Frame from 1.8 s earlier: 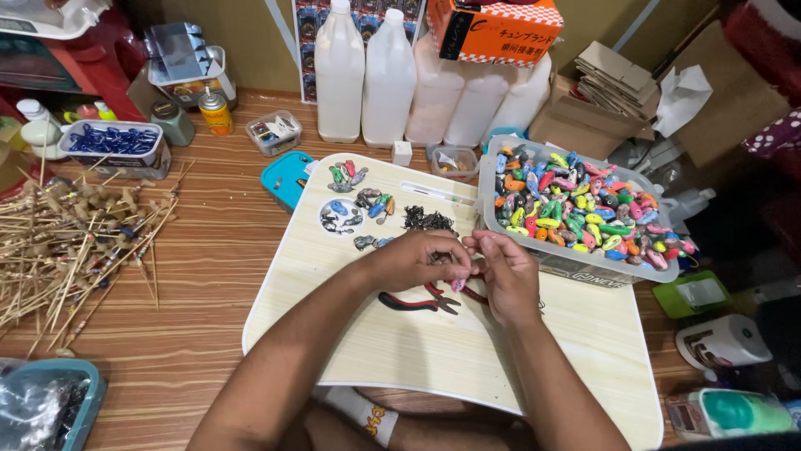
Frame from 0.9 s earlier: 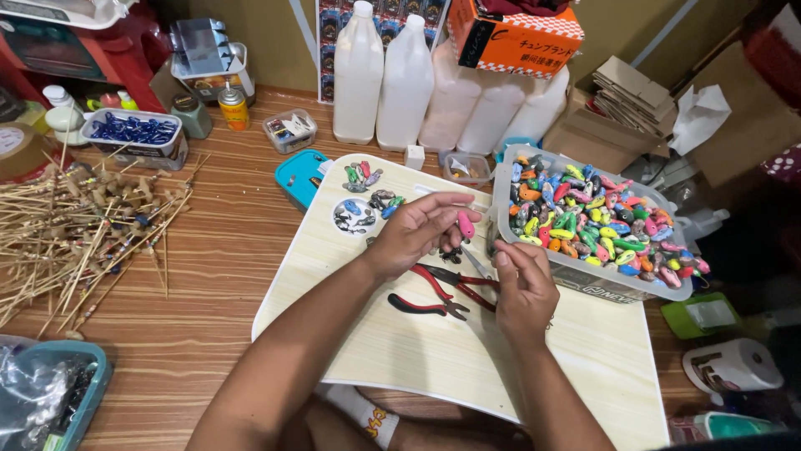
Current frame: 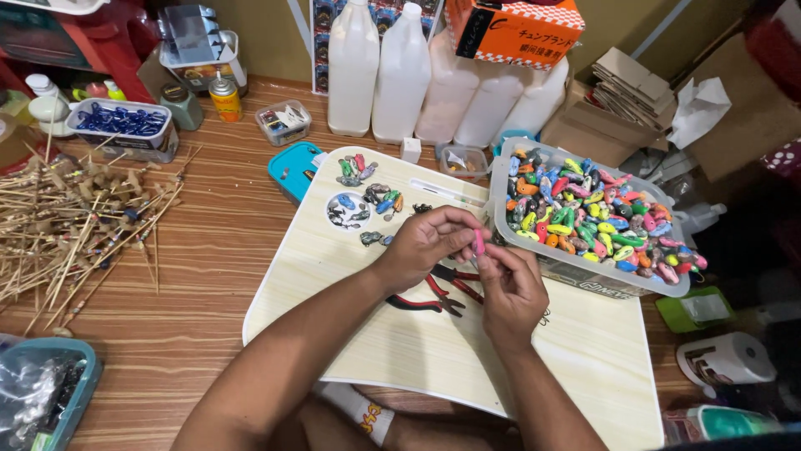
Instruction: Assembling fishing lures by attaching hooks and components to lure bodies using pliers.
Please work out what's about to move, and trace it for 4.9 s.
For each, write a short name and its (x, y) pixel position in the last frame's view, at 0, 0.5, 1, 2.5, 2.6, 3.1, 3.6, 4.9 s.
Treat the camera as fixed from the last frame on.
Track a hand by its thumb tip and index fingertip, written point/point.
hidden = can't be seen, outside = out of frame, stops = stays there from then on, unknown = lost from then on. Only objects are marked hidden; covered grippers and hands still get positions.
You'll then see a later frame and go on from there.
pink fishing lure body: (478, 243) (474, 244) (474, 244) (468, 225) (468, 228) (475, 242) (465, 238) (477, 235)
left hand: (469, 231)/(482, 221) (472, 239)/(474, 227) (471, 231)/(473, 223) (448, 205)/(474, 207) (458, 214)/(476, 210) (476, 237)/(478, 225) (460, 219)/(463, 207) (468, 232)/(482, 214)
right hand: (477, 258)/(487, 246) (478, 257)/(476, 252) (478, 257)/(475, 252) (503, 252)/(500, 232) (497, 251)/(493, 235) (480, 255)/(481, 250) (475, 260)/(475, 262) (487, 258)/(502, 240)

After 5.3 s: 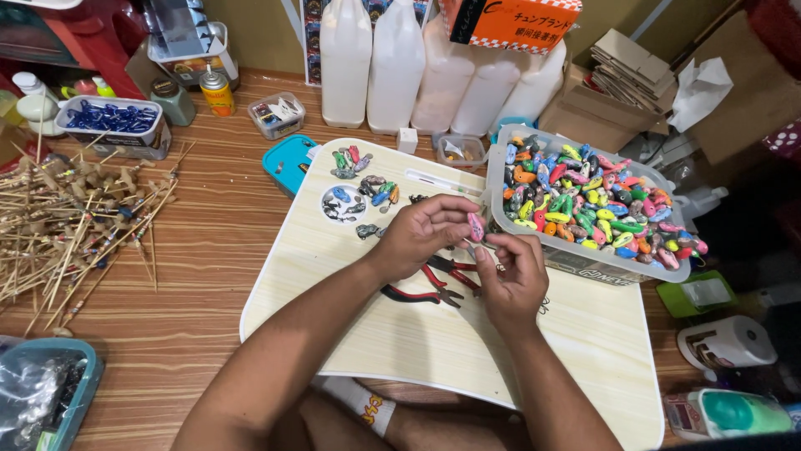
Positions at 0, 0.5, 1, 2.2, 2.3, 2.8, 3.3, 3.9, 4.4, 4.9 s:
pink fishing lure body: (476, 227) (478, 237) (476, 228) (464, 218) (462, 217) (472, 232) (473, 239) stops
left hand: (467, 227)/(477, 205) (473, 241)/(478, 225) (460, 219)/(481, 207) (447, 210)/(468, 195) (445, 208)/(466, 195) (459, 229)/(474, 216) (459, 232)/(480, 221) (459, 231)/(480, 221) (461, 232)/(480, 225) (462, 236)/(480, 229)
right hand: (477, 247)/(489, 235) (485, 248)/(487, 247) (489, 248)/(495, 234) (479, 253)/(485, 243) (477, 254)/(484, 244) (475, 255)/(483, 247) (475, 256)/(482, 251) stops

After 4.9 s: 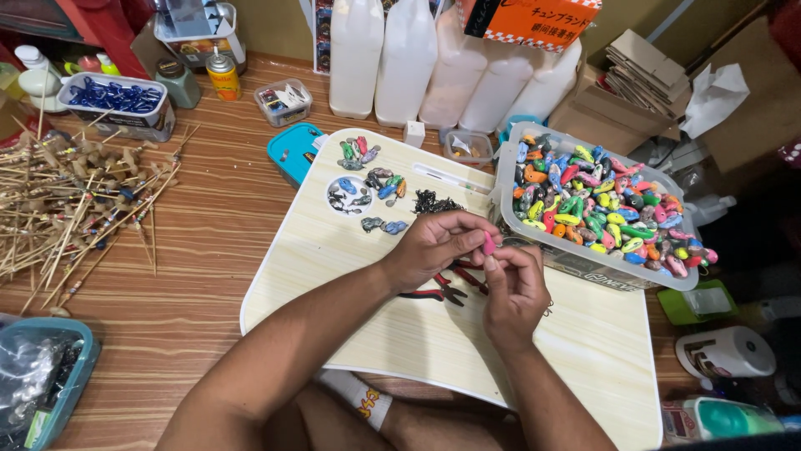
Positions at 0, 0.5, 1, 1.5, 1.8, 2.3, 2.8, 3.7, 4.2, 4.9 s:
pink fishing lure body: (488, 243) (489, 247) (495, 247) (496, 248) (494, 244) (477, 219) (479, 226) (479, 237) (460, 199) (483, 251)
left hand: (476, 234)/(494, 228) (478, 237)/(492, 235) (484, 240)/(491, 238) (487, 244)/(489, 243) (490, 242)/(495, 241) (466, 204)/(487, 197) (471, 217)/(490, 207) (485, 257)/(480, 224) (466, 205)/(458, 194) (492, 249)/(494, 244)
right hand: (486, 257)/(489, 252) (486, 254)/(488, 251) (491, 259)/(491, 252) (491, 257)/(491, 250) (490, 255)/(491, 246) (473, 261)/(476, 243) (469, 258)/(475, 249) (465, 261)/(467, 256) (465, 255)/(466, 247) (495, 249)/(500, 244)

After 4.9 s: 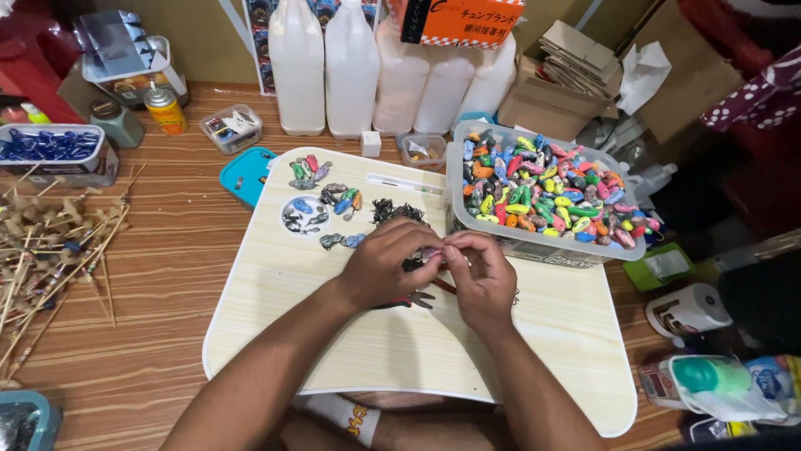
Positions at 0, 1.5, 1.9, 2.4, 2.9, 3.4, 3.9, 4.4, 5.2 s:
pink fishing lure body: (433, 254) (415, 245) (416, 248) (417, 256) (414, 255) (416, 261) (413, 257) (418, 254) (450, 239)
left hand: (440, 252)/(441, 246) (426, 249)/(425, 242) (427, 254)/(427, 245) (428, 268)/(431, 261) (425, 266)/(428, 260) (425, 272)/(430, 266) (423, 270)/(425, 261) (424, 261)/(430, 252) (422, 238)/(428, 239)
right hand: (445, 251)/(449, 245) (441, 249)/(437, 240) (441, 251)/(441, 243) (446, 265)/(444, 269) (459, 263)/(451, 267) (449, 271)/(445, 274) (462, 265)/(455, 269) (458, 255)/(446, 241) (466, 243)/(463, 234)

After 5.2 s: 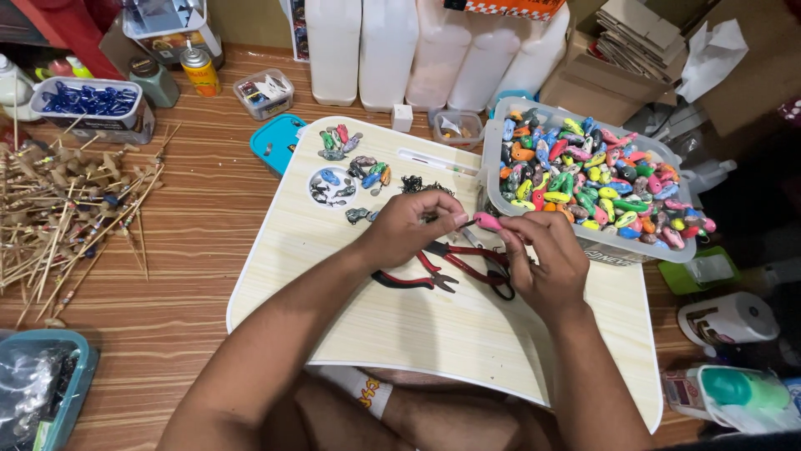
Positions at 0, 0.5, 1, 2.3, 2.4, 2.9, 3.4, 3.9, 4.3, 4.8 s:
left hand: (458, 219)/(463, 220) (468, 235)/(466, 201) (461, 223)/(467, 215) (474, 236)/(470, 228) (474, 240)/(470, 232) (473, 236)/(471, 230) (471, 238)/(472, 221) (468, 227)/(477, 224) stops
right hand: (505, 226)/(502, 217) (497, 228)/(498, 216) (493, 228)/(493, 219) (488, 234)/(493, 224) (489, 237)/(493, 226) (494, 239)/(497, 225) (494, 236)/(498, 225) (499, 239)/(503, 226) (514, 233)/(513, 228) (523, 223)/(523, 222)

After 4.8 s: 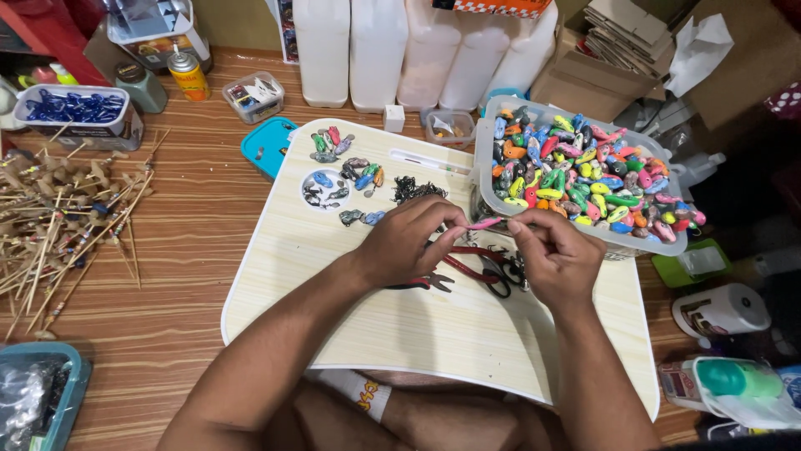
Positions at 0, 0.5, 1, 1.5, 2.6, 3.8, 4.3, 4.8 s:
pink fishing lure body: (483, 224) (469, 232) (463, 247) (465, 242) hidden (462, 229) (458, 208) (468, 212)
left hand: (460, 231)/(463, 223) (449, 219)/(465, 208) (465, 243)/(473, 235) (468, 234)/(473, 233) (471, 233)/(472, 231) (468, 238)/(464, 219) (453, 206)/(459, 191) (465, 219)/(467, 195)
right hand: (515, 221)/(515, 220) (491, 231)/(490, 225) (482, 238)/(479, 236) (493, 235)/(491, 233) (488, 232)/(487, 231) (492, 227)/(487, 221) (485, 218)/(481, 208) (473, 233)/(475, 230)

